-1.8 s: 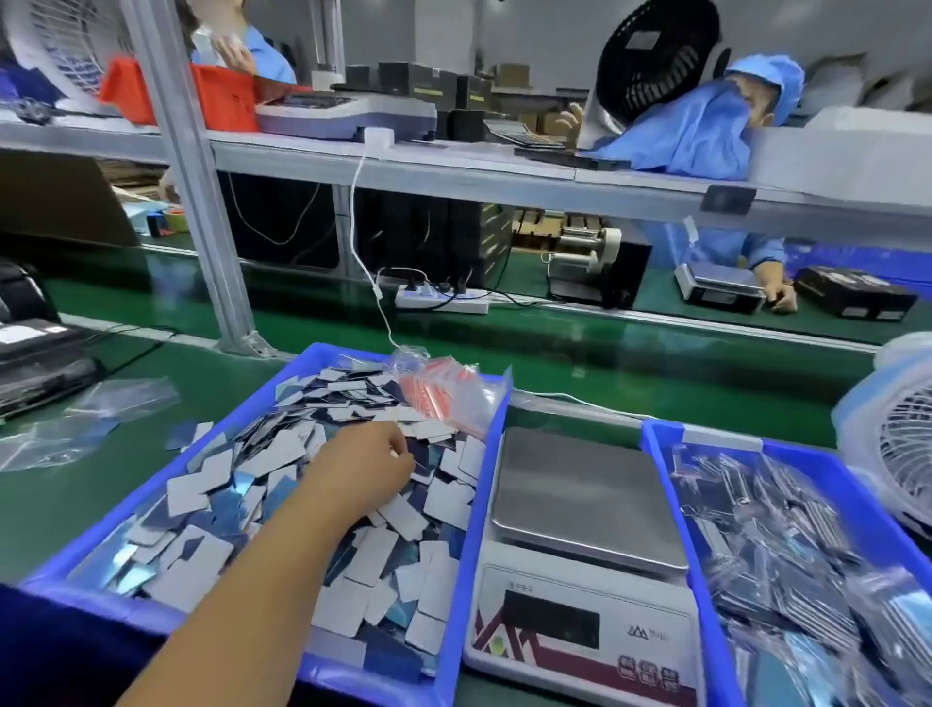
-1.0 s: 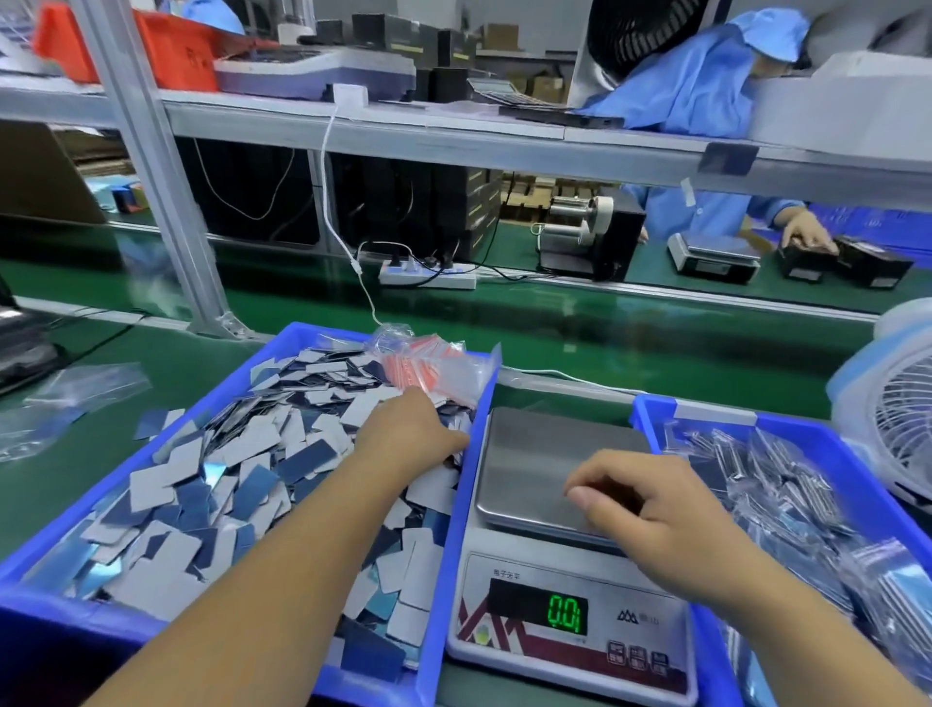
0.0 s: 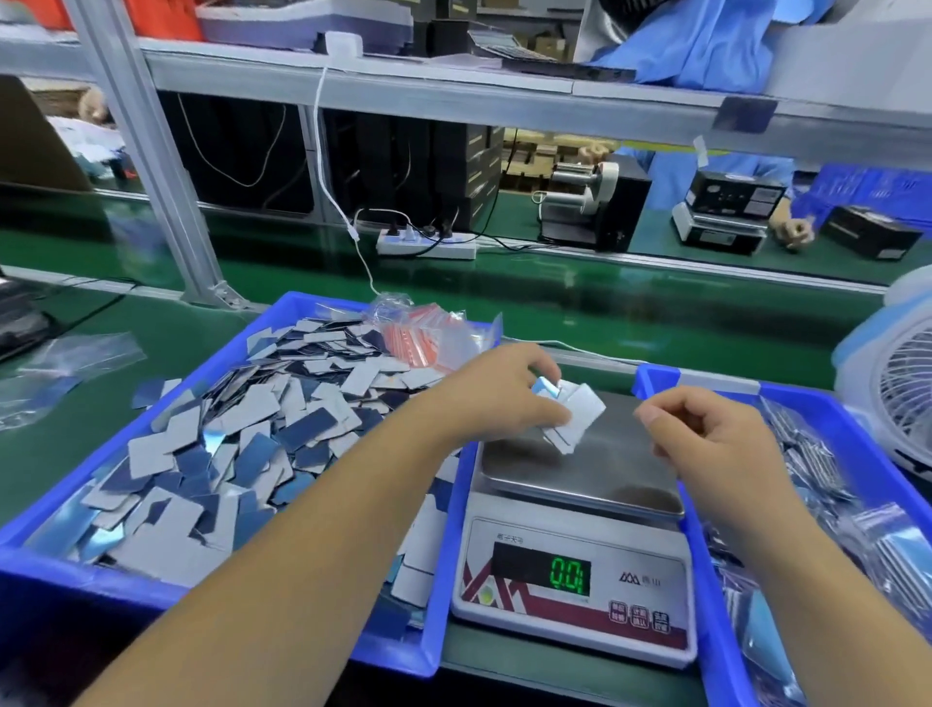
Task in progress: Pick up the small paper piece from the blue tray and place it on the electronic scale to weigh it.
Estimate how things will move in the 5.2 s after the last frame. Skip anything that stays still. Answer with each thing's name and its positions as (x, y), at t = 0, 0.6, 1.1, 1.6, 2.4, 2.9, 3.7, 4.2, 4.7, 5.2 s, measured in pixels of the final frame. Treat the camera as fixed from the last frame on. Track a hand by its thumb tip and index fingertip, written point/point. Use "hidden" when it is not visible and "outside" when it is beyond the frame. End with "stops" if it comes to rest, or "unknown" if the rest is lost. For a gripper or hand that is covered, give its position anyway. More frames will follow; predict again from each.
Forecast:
stack of small white and blue pieces: (571, 413) (565, 437) stops
single white rectangular piece: hidden hidden hidden hidden hidden hidden hidden (419, 534) (571, 477) (586, 661)
left hand: (565, 414)/(561, 387) (560, 409)/(543, 386) (422, 500)/(417, 450) (437, 472)/(441, 431) (560, 413)/(554, 395) (404, 520)/(401, 476) (431, 513)/(426, 477) (414, 503)/(411, 494) (549, 379)/(545, 390) (565, 392)/(549, 402)
right hand: (642, 410)/(635, 415) (588, 420)/(590, 409) (603, 422)/(603, 425) (603, 418)/(604, 425) (628, 404)/(623, 413) (616, 410)/(612, 422) (613, 413)/(610, 425) (614, 411)/(611, 423) (624, 407)/(620, 416) (609, 417)/(612, 429)

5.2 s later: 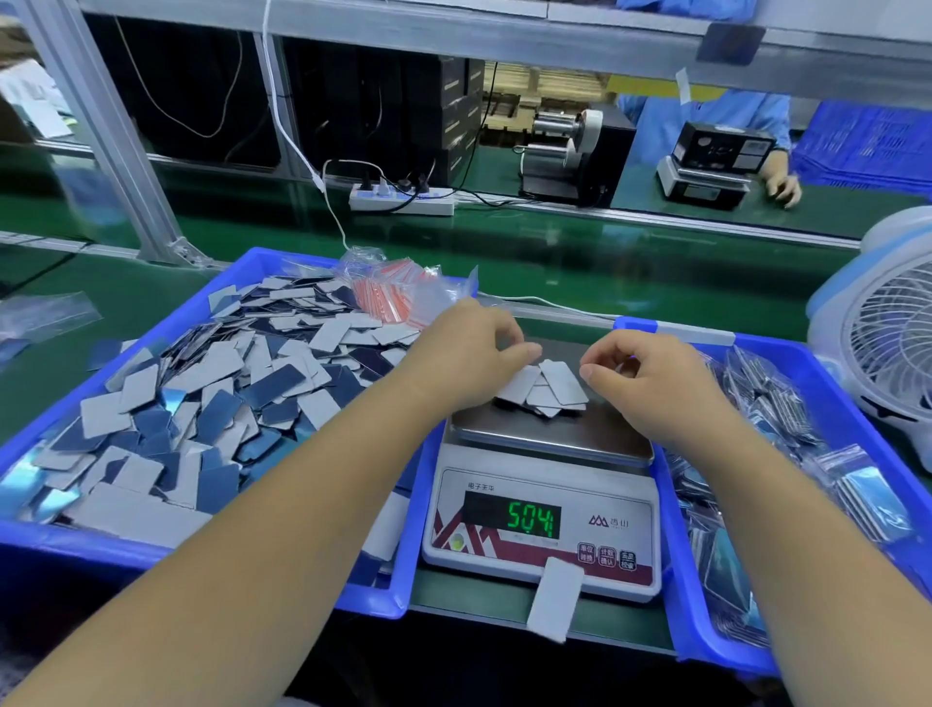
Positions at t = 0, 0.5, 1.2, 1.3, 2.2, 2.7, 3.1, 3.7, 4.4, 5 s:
stack of small white and blue pieces: (545, 388) (545, 388) (545, 388) (545, 388) (545, 388) (545, 388) (545, 388) (536, 385) (554, 382) (568, 360)
left hand: (539, 342)/(523, 353) (411, 347)/(417, 352) (387, 500)/(378, 466) (389, 460)/(379, 431) (545, 368)/(538, 366) (495, 322)/(502, 319) (506, 351)/(496, 356) (542, 400)/(491, 383) (548, 418)/(536, 358) (539, 385)/(562, 335)
right hand: (583, 366)/(585, 377) (583, 375)/(582, 379) (581, 374)/(580, 380) (581, 373)/(580, 379) (604, 360)/(590, 363) (589, 362)/(587, 370) (567, 368)/(583, 360) (538, 387)/(564, 383) (545, 417)/(549, 369) (547, 386)/(553, 360)

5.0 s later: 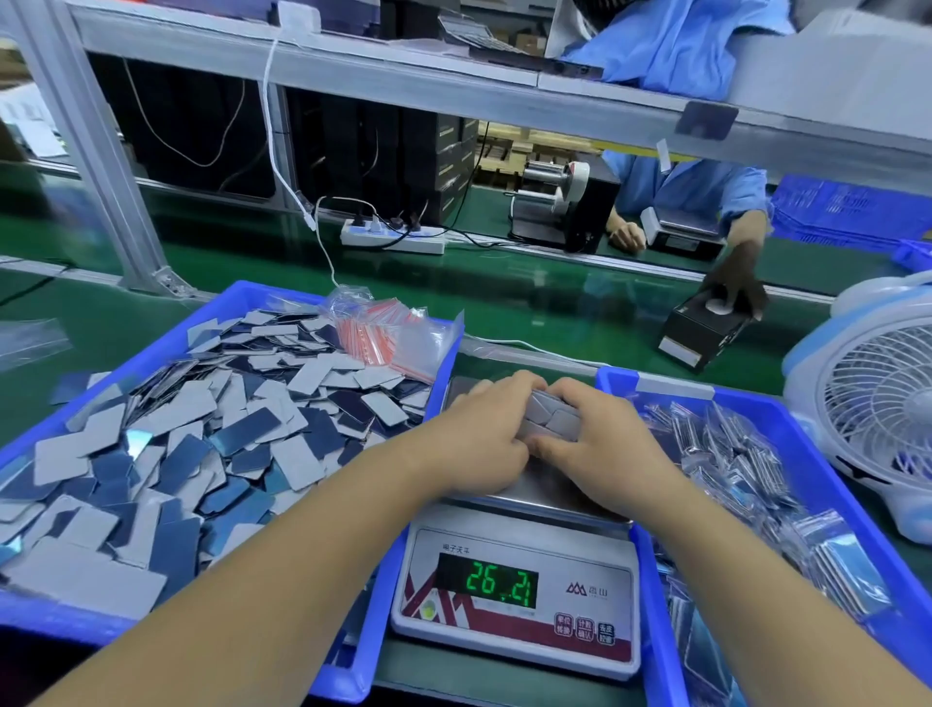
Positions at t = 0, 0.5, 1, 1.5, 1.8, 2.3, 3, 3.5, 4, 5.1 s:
stack of small white and blue pieces: (549, 418) (543, 421) (543, 423) (571, 421) (569, 424) (573, 422) (575, 395) (534, 416) (539, 424) (527, 416)
left hand: (520, 440)/(544, 389) (502, 414)/(517, 388) (498, 424)/(501, 403) (479, 404)/(500, 406) (496, 430)/(518, 435) (482, 388)/(515, 383) (506, 405)/(531, 355) (524, 436)/(543, 350) (535, 437)/(553, 351) (509, 428)/(530, 346)
right hand: (527, 442)/(535, 416) (528, 437)/(535, 416) (533, 437)/(539, 418) (559, 428)/(570, 420) (558, 431)/(571, 422) (550, 427)/(557, 421) (565, 418)/(575, 394) (521, 443)/(523, 405) (558, 413)/(557, 408) (560, 414)/(545, 399)

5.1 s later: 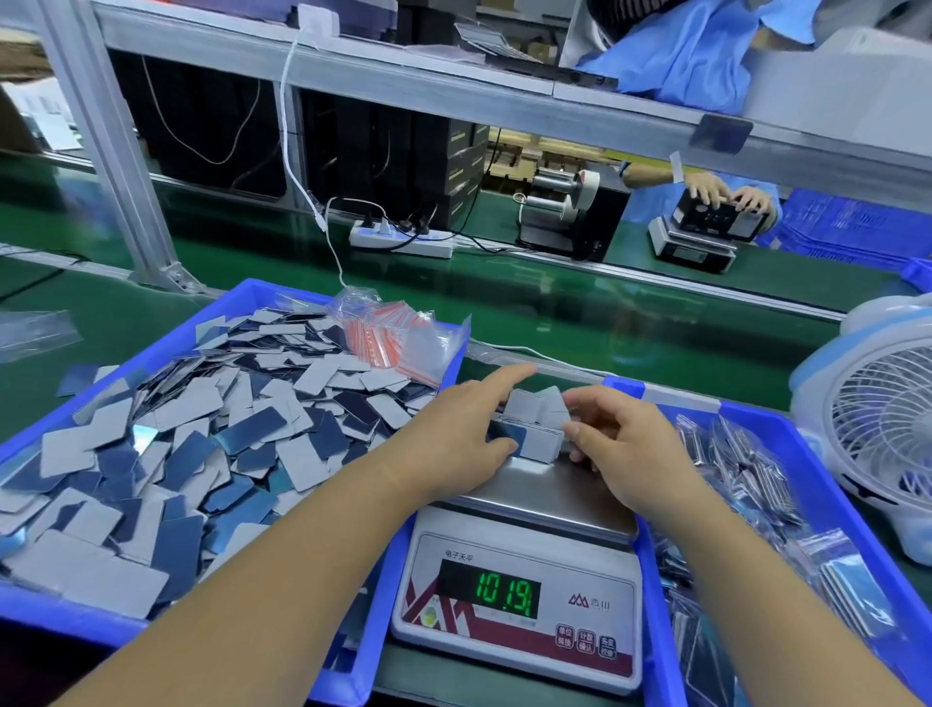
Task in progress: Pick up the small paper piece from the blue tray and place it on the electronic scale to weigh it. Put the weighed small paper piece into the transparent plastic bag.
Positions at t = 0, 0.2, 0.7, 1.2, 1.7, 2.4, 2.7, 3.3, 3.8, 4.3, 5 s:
stack of small white and blue pieces: (533, 424) (534, 431) (537, 436) (541, 443) (536, 434) (538, 424) (541, 441) (541, 442) (579, 387) (578, 388) (551, 443)
small transparent zip bag: hidden hidden hidden hidden hidden hidden hidden hidden (529, 316) (519, 365) (482, 356)
left hand: (515, 435)/(539, 353) (514, 440)/(552, 358) (516, 445)/(563, 369) (515, 445)/(556, 386) (512, 452)/(566, 360) (431, 357)/(454, 309) (395, 369)/(393, 373) (388, 348)/(389, 357) (529, 369)/(514, 364) (546, 415)/(551, 415) (524, 373)/(521, 389)
right hand: (567, 423)/(552, 408) (562, 431)/(525, 425) (549, 419)/(538, 406) (582, 448)/(572, 445) (525, 453)/(518, 401) (570, 436)/(544, 413) (535, 454)/(533, 420) (535, 457)/(521, 438) (566, 402)/(564, 379) (566, 406)/(564, 377) (544, 456)/(534, 435)

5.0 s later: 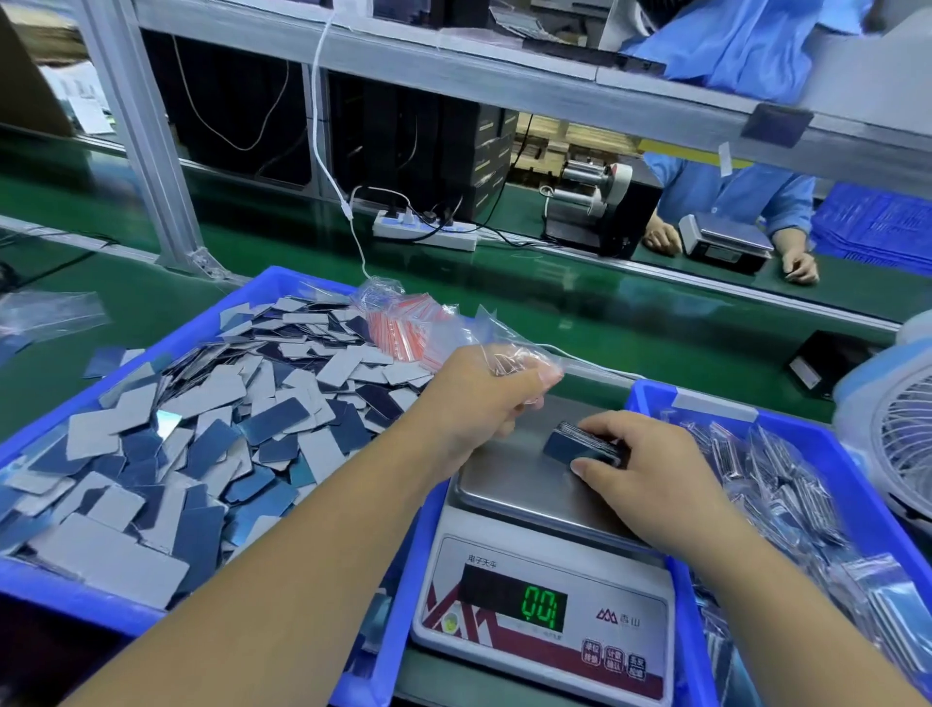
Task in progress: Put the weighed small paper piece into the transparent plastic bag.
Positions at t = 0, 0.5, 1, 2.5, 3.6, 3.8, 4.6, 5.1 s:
stack of small white and blue pieces: (581, 448) (605, 403) (602, 401) (559, 395) (578, 453) (576, 451) (578, 455) (581, 459)
small transparent zip bag: (513, 354) (521, 365) (529, 362) (563, 380) (577, 444) (576, 442) (577, 446) (581, 450)
left hand: (556, 373)/(554, 391) (556, 340)/(557, 393) (579, 386)/(571, 397) (600, 435)/(611, 414) (572, 410)/(570, 409) (569, 410)/(567, 409) (573, 414)/(562, 411) (585, 421)/(577, 423)
right hand: (572, 461)/(563, 438) (597, 427)/(593, 386) (588, 421)/(588, 387) (597, 398)/(594, 412) (603, 415)/(619, 393) (601, 415)/(623, 395) (599, 423)/(620, 405) (591, 423)/(618, 398)

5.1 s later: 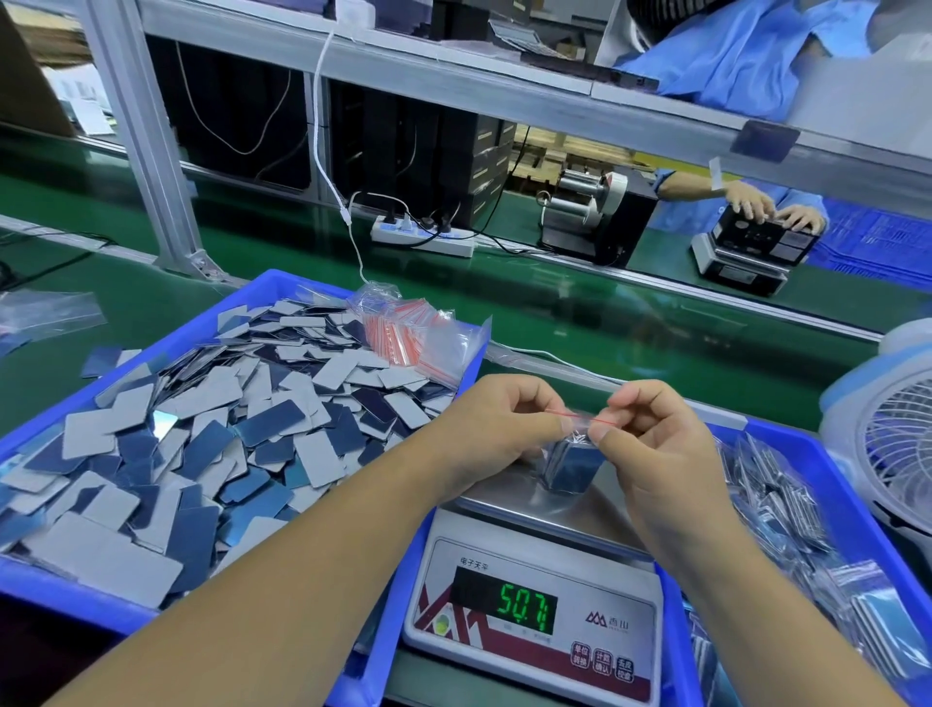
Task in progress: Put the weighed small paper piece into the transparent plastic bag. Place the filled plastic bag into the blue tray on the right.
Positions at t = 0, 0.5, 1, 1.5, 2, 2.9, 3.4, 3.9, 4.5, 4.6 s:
left hand: (577, 426)/(569, 428) (575, 426)/(574, 431) (584, 427)/(580, 426) (570, 421)/(571, 422) (572, 430)/(574, 430) (566, 409)/(569, 416) (517, 377)/(525, 395) (516, 380)/(521, 399) (543, 394)/(546, 410) (541, 398)/(545, 416)
right hand: (582, 429)/(609, 404) (580, 432)/(600, 404) (582, 429)/(610, 401) (585, 430)/(619, 411) (578, 435)/(605, 419) (602, 414)/(611, 404) (599, 429)/(596, 422) (576, 443)/(582, 441) (549, 460)/(585, 447) (581, 476)/(606, 459)

